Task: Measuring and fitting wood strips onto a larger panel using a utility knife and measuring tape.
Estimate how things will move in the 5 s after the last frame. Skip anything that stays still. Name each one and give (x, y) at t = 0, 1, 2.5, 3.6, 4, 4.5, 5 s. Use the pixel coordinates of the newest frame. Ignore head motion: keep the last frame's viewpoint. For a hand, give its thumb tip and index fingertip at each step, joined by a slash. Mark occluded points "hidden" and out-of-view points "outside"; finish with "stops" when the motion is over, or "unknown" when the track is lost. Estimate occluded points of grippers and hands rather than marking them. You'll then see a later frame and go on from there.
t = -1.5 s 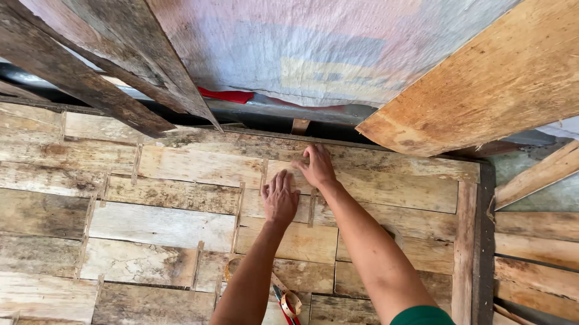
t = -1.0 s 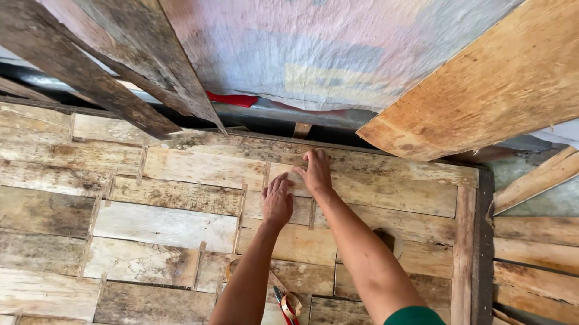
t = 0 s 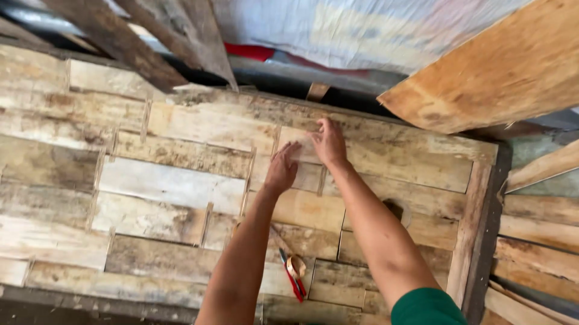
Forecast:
roll of brown paper tape: (245, 229) (249, 235) (232, 218) stops
strip of brown paper tape: hidden hidden (309, 241) (389, 222) (392, 208) (393, 209) (403, 214)
left hand: (292, 163)/(298, 145) (253, 237)/(257, 232) (315, 262)/(307, 228) (396, 227)/(393, 231) (388, 215)/(385, 223) (382, 212)/(371, 217) (395, 213)/(384, 216)
right hand: (305, 136)/(318, 127) (261, 243)/(262, 231) (315, 231)/(320, 219) (398, 217)/(399, 216) (398, 203)/(415, 197) (384, 205)/(401, 201) (400, 208)/(413, 207)

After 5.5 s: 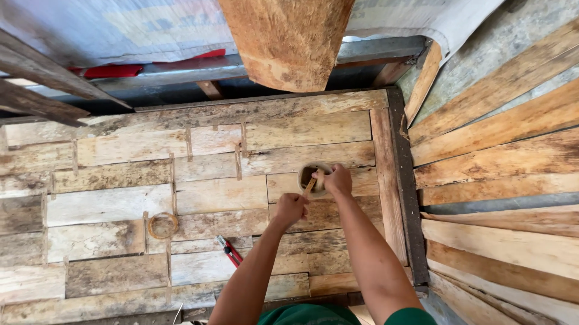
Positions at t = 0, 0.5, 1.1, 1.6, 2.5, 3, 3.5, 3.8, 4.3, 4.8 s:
strip of brown paper tape: (308, 188) (303, 203) (293, 214) (291, 218) (270, 210) (270, 212) stops
left hand: (305, 197)/(308, 204) (286, 232)/(291, 240) (283, 240)/(289, 247) (283, 241)/(288, 249) (271, 246)/(280, 252) (273, 243)/(282, 249) (274, 246)/(282, 254) stops
right hand: (312, 174)/(331, 171) (315, 174)/(331, 171) (331, 167)/(335, 166) (292, 183)/(296, 173) (273, 169)/(272, 168) (272, 169)/(271, 167) (268, 170)/(269, 164) (273, 174)/(277, 172) (265, 172)/(279, 174) (265, 171)/(279, 174)

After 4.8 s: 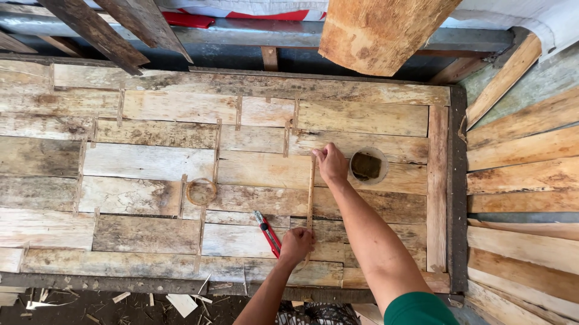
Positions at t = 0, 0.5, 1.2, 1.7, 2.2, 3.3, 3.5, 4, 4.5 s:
left hand: (310, 229)/(313, 237) (309, 230)/(312, 238) (309, 228)/(312, 237) (309, 230)/(312, 238) (316, 231)/(315, 236) (309, 226)/(300, 244) (301, 208)/(298, 195) (299, 206)/(296, 186) (300, 208)/(297, 187)
right hand: (311, 151)/(325, 156) (312, 158)/(324, 164) (308, 169)/(324, 161) (310, 178)/(320, 167) (318, 188)/(323, 183) (313, 179)/(324, 181) stops

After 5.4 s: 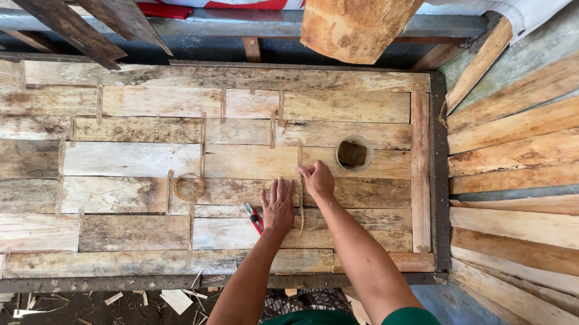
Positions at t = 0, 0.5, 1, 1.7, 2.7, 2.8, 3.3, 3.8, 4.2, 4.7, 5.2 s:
left hand: (288, 202)/(289, 178) (289, 203)/(290, 179) (289, 203)/(290, 179) (289, 203)/(292, 181) (285, 204)/(291, 183) (285, 204)/(291, 183) (288, 205)/(293, 187) (285, 234)/(287, 205) (285, 230)/(287, 203) (286, 223)/(290, 200) (285, 213)/(287, 200)
right hand: (299, 167)/(312, 174) (297, 173)/(313, 173) (296, 176)/(312, 172) (299, 180)/(311, 169) (298, 189)/(310, 176) (298, 190)/(310, 176) (299, 197)/(308, 177) stops

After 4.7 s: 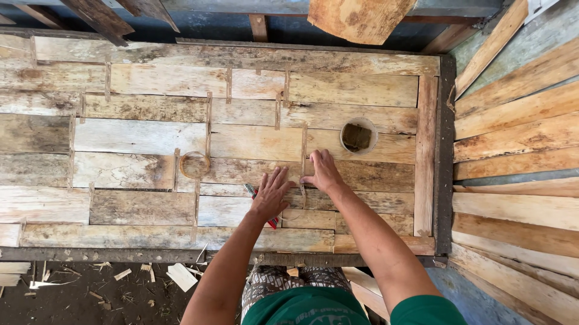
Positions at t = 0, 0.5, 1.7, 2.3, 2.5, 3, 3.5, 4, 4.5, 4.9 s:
left hand: (288, 205)/(293, 183) (287, 195)/(289, 182) (287, 193)/(295, 175) (312, 213)/(295, 202) (302, 202)/(294, 201) (303, 211)/(304, 203) (294, 196)/(293, 201) (303, 191)/(303, 184) (303, 183)/(300, 182) (302, 182)/(299, 182)
right hand: (300, 182)/(312, 160) (301, 183)/(312, 160) (299, 190)/(309, 158) (300, 197)/(306, 157) (299, 197)/(305, 157) (299, 196)/(305, 155) (302, 201)/(304, 152) (306, 193)/(309, 157) (340, 149)/(357, 135) (320, 195)/(319, 190)

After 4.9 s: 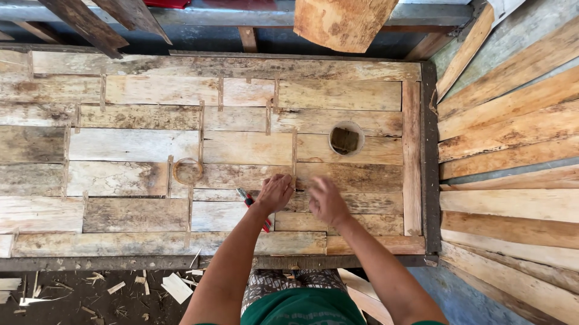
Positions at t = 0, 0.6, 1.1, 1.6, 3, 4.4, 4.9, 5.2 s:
left hand: (293, 185)/(290, 186) (292, 183)/(289, 186) (292, 182)/(291, 183) (287, 176)/(282, 179) (265, 181)/(260, 175) (278, 189)/(271, 180) stops
right hand: (311, 198)/(309, 193) (298, 207)/(292, 186) (297, 202)/(294, 182) (294, 216)/(298, 191) (294, 213)/(300, 187) (295, 199)/(303, 184) (291, 183)/(309, 179) (287, 192)/(308, 179)

